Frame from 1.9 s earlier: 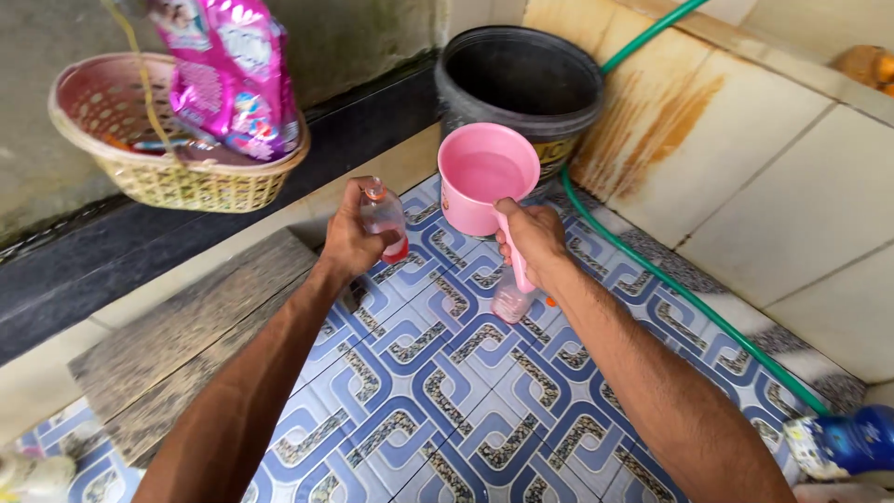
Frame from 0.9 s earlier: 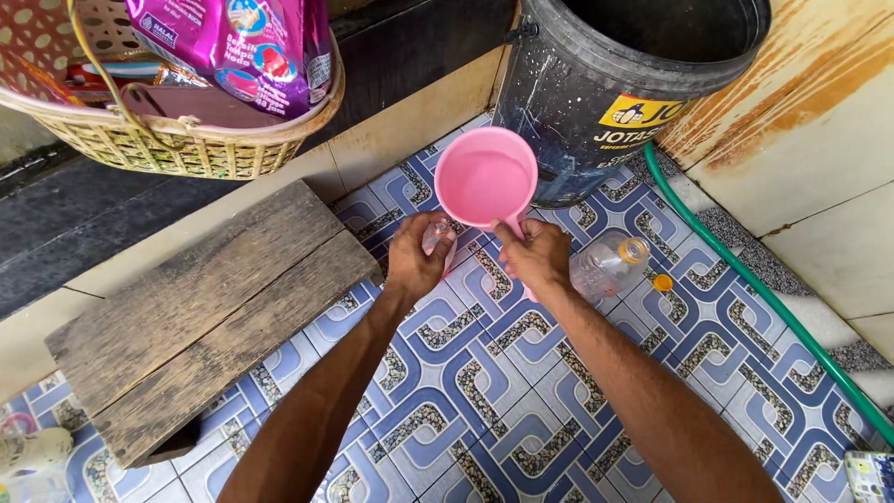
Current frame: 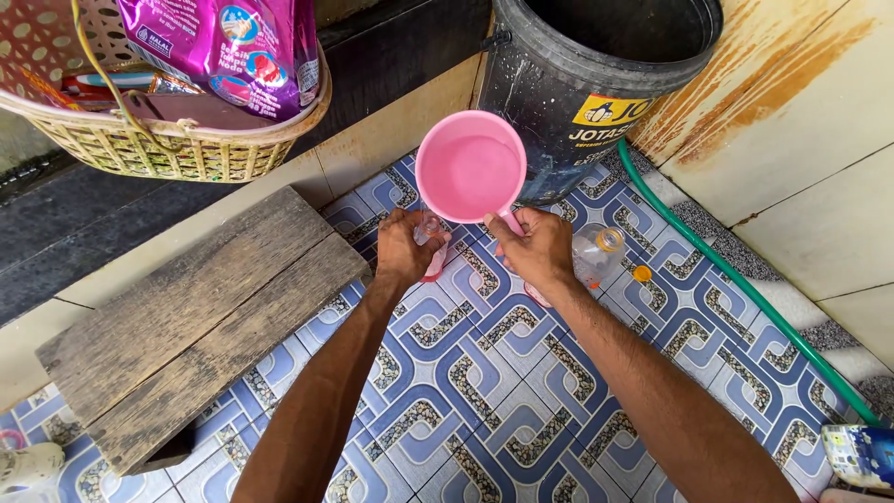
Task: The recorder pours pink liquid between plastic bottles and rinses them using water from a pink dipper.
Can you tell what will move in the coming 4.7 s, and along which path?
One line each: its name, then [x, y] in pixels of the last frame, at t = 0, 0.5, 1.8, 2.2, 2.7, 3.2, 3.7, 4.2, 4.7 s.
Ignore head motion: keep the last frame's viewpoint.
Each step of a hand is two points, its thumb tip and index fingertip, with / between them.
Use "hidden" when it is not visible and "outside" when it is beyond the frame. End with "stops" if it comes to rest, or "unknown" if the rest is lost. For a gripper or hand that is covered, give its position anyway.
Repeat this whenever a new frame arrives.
pink plastic dipper: [471, 168] [490, 197] [480, 209] [480, 209] [480, 209] [480, 209] [488, 208] [490, 213] [487, 256]
small clear bottle with orange neck ring: [432, 246] [433, 244] [426, 244] [426, 244] [426, 244] [426, 244] [435, 238] [433, 242] [410, 254]
low wooden stool: [203, 326] [203, 326] [203, 326] [186, 319] [188, 312] [181, 350] [185, 341] stops
left hand: [448, 240]/[432, 222] [451, 251]/[430, 220] [381, 286]/[367, 240] [298, 341]/[255, 272] [263, 358]/[222, 284] [326, 321]/[302, 269] [445, 273]/[415, 224] [454, 256]/[430, 228] [432, 257]/[398, 226]
right hand: [487, 219]/[499, 238] [496, 229]/[497, 250] [393, 291]/[414, 275] [332, 241]/[350, 211] [328, 256]/[335, 215] [346, 300]/[351, 273] [487, 254]/[513, 244] [495, 264]/[499, 250] [494, 308]/[496, 302]

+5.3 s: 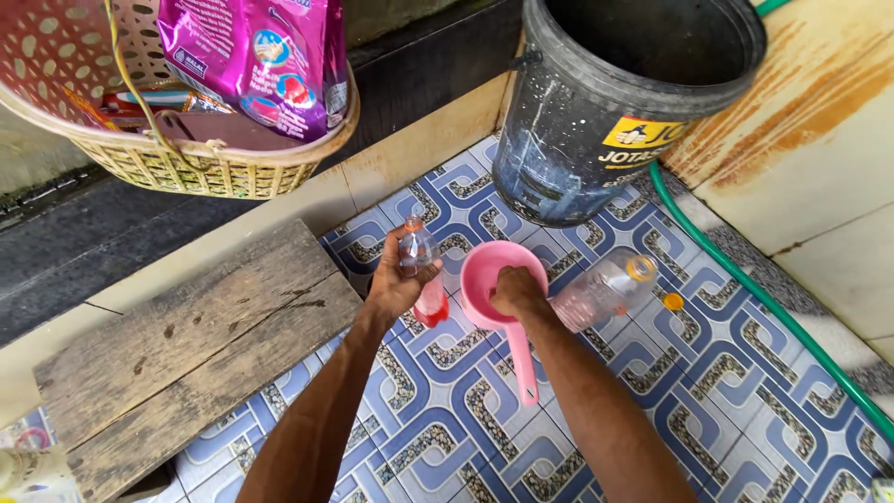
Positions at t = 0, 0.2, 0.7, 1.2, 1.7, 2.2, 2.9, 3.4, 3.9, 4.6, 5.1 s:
small clear bottle with orange neck ring: [422, 271] [421, 268] [422, 280] [418, 282] [422, 280] [438, 262] [474, 261] [502, 258] [493, 271] [441, 218] [410, 267]
left hand: [441, 267]/[418, 230] [436, 258]/[416, 230] [424, 249]/[412, 225] [430, 262]/[418, 240] [439, 263]/[422, 241] [461, 233]/[428, 222] [501, 241]/[488, 226] [531, 237]/[520, 223] [517, 270]/[502, 237] [460, 212]/[429, 179] [432, 264]/[402, 242]
right hand: [486, 289]/[494, 289] [481, 264]/[477, 279] [444, 248]/[439, 248] [487, 283]/[501, 283] [437, 236]/[430, 240] [433, 311]/[454, 262] [463, 304]/[470, 268] [498, 297]/[507, 271] [500, 302]/[508, 283] [490, 297]/[506, 289] [469, 291]/[471, 281]

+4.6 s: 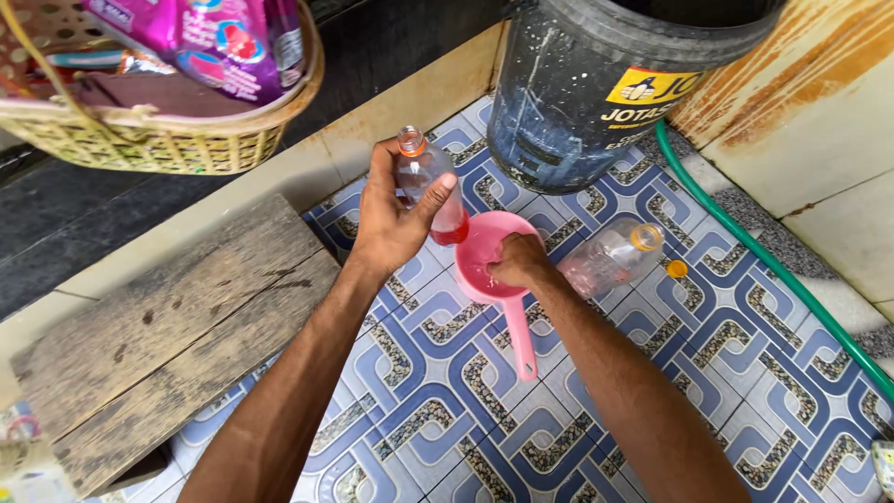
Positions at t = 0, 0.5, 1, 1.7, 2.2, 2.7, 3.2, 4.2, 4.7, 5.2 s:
pink plastic dipper: [497, 258] [497, 258] [497, 258] [497, 258] [497, 258] [500, 269] [478, 234] [454, 167] stops
small clear bottle with orange neck ring: [432, 189] [403, 243] [431, 250] [414, 250] [414, 250] [414, 250] [409, 234] [428, 224] [506, 225] [547, 257]
left hand: [452, 182]/[417, 145] [425, 239]/[393, 216] [451, 240]/[420, 211] [490, 288]/[489, 283] [500, 285]/[492, 271] [443, 286]/[386, 263] [427, 249]/[393, 216] [448, 241]/[415, 204] [517, 240]/[488, 203] [550, 270]/[538, 224]
right hand: [489, 272]/[505, 263] [465, 266]/[468, 256] [484, 266]/[485, 250] [510, 263]/[507, 262] [514, 255]/[506, 241] [498, 317]/[509, 317] [478, 279]/[493, 277] [486, 217]/[484, 221] [511, 302]/[515, 318] [559, 330]/[593, 345]

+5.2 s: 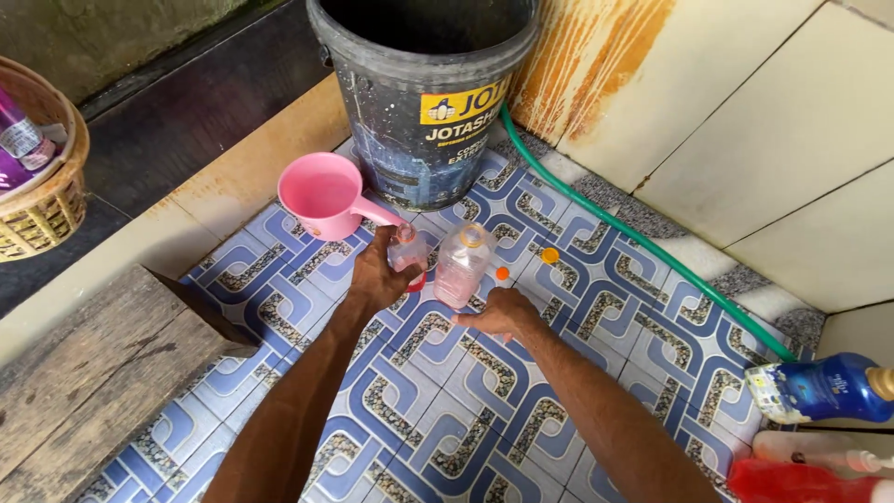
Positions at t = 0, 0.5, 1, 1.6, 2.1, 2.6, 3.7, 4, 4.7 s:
small clear bottle with orange neck ring: [408, 257] [426, 247] [458, 202] [441, 225] [420, 250] [421, 261] [430, 261] [443, 245] [411, 251]
large ribbed clear bottle with yellow neck ring: [462, 264] [478, 243] [551, 192] [538, 178] [545, 186] [560, 164] [516, 190] [508, 209] [547, 181]
left hand: [421, 268]/[402, 229] [441, 256]/[417, 215] [477, 184]/[449, 146] [472, 230]/[442, 174] [446, 261]/[432, 207] [446, 274]/[436, 217] [452, 263]/[432, 201] [463, 237]/[435, 178] [433, 257]/[412, 211]
right hand: [455, 322]/[495, 328] [460, 255]/[491, 224] [544, 176]/[589, 152] [513, 209]/[565, 118] [522, 218]/[505, 143] [535, 197]/[495, 158] [515, 211]/[506, 138] [502, 204]/[541, 142] [530, 212]/[507, 143]

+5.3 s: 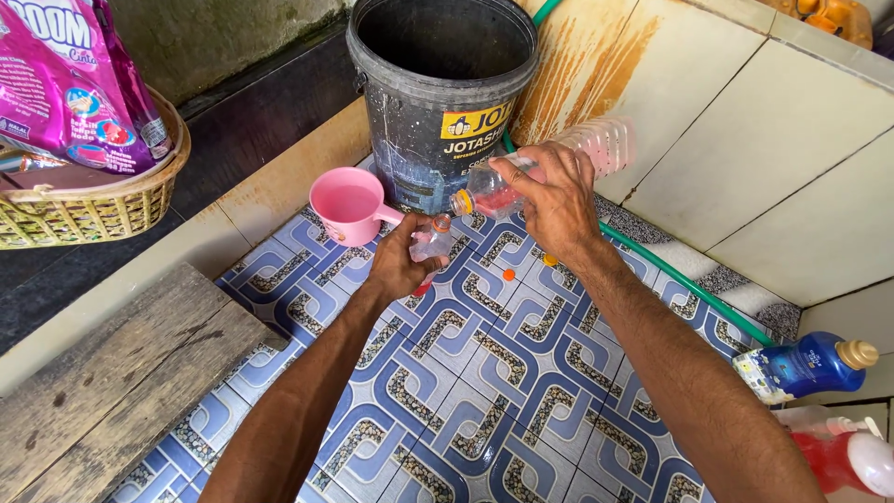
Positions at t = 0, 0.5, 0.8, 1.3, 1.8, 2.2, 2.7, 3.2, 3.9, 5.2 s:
small clear bottle with orange neck ring: [429, 251] [432, 251] [432, 252] [434, 252] [438, 250] [445, 221] [430, 196] [431, 220] [423, 258] [433, 266]
large ribbed clear bottle with yellow neck ring: [545, 168] [545, 159] [547, 155] [550, 153] [547, 163] [509, 205] [492, 213] [518, 198] [544, 184] [543, 160]
left hand: [448, 264]/[432, 223] [450, 266]/[434, 226] [451, 265]/[434, 225] [452, 267]/[436, 225] [457, 264]/[440, 222] [456, 208]/[439, 179] [438, 160]/[426, 139] [451, 221]/[432, 178] [438, 271]/[430, 221] [446, 279]/[438, 230]
right hand: [533, 204]/[493, 161] [527, 196]/[487, 164] [525, 198]/[486, 166] [531, 196]/[487, 167] [531, 196]/[491, 167] [502, 215]/[518, 139] [497, 209]/[509, 157] [503, 209]/[535, 135] [533, 213]/[505, 165] [528, 209]/[486, 178]

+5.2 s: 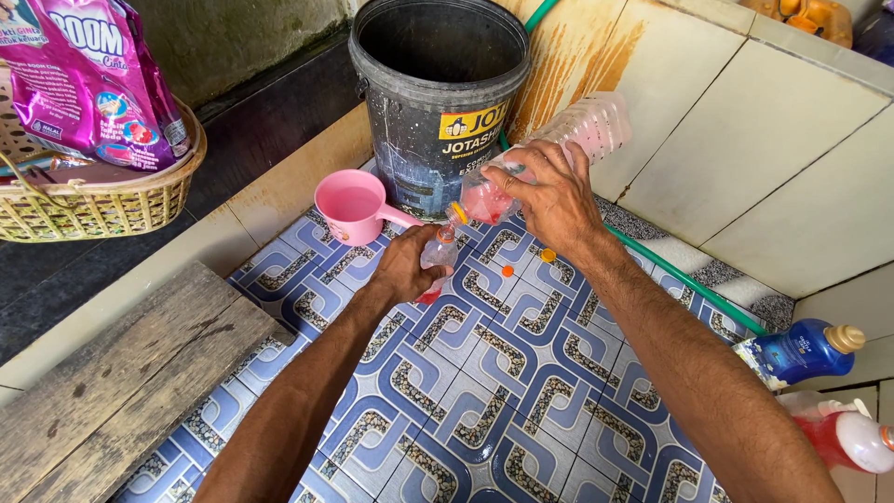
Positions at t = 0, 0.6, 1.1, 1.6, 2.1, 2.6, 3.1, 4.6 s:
small clear bottle with orange neck ring: [437, 261] [462, 234] [486, 171] [468, 207] [458, 261] [456, 266] [456, 270] [478, 237]
large ribbed clear bottle with yellow neck ring: [541, 156] [556, 180] [533, 196] [544, 214] [560, 213] [564, 187] [563, 180] [536, 231]
left hand: [450, 274]/[441, 226] [478, 237]/[468, 193] [504, 151]/[487, 109] [492, 207]/[470, 167] [476, 273]/[457, 231] [473, 278]/[459, 240] [474, 281]/[460, 243] [487, 227]/[471, 189]
right hand: [527, 203]/[486, 175] [552, 205]/[533, 151] [544, 187]/[554, 143] [533, 220]/[554, 158] [547, 239]/[550, 182] [557, 224]/[525, 189] [549, 220]/[515, 190] [538, 232]/[553, 181]

